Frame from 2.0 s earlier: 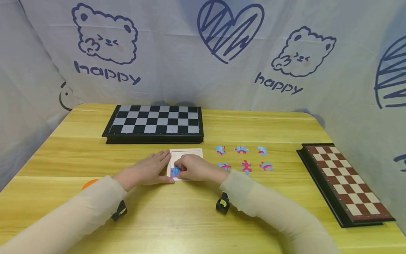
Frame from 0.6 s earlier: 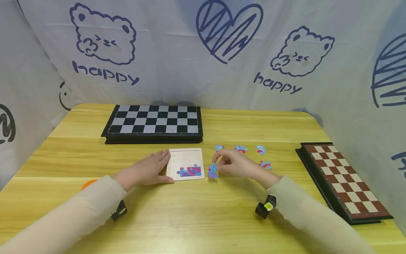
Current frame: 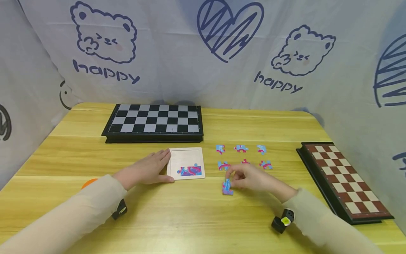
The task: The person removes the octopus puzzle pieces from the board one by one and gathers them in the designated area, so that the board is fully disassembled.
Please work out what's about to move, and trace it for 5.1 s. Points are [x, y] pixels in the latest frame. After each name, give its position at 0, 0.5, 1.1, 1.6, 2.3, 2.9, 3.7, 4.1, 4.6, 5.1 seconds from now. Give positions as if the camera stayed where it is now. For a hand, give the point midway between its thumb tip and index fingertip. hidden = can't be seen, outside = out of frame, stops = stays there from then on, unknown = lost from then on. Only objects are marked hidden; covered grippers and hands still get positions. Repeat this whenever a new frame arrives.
blue, pink and purple edge puzzle piece: [185, 171] [185, 171] [185, 171] [185, 171] [185, 171] [185, 171] [186, 170] [197, 168] [230, 175] [249, 188]
right hand: [225, 179] [225, 182] [215, 174] [193, 170] [188, 169] [188, 169] [190, 165] [202, 163] [232, 170] [249, 182]

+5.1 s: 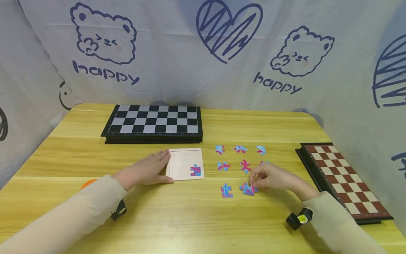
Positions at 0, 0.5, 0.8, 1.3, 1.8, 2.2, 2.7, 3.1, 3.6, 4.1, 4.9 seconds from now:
magenta and blue corner puzzle piece: [195, 171] [195, 171] [195, 171] [195, 171] [195, 171] [196, 170] [196, 170] [196, 170] [200, 167] [237, 169] hidden
right hand: [248, 182] [250, 183] [249, 182] [226, 168] [199, 167] [194, 167] [194, 167] [196, 163] [200, 159] [236, 162] unknown

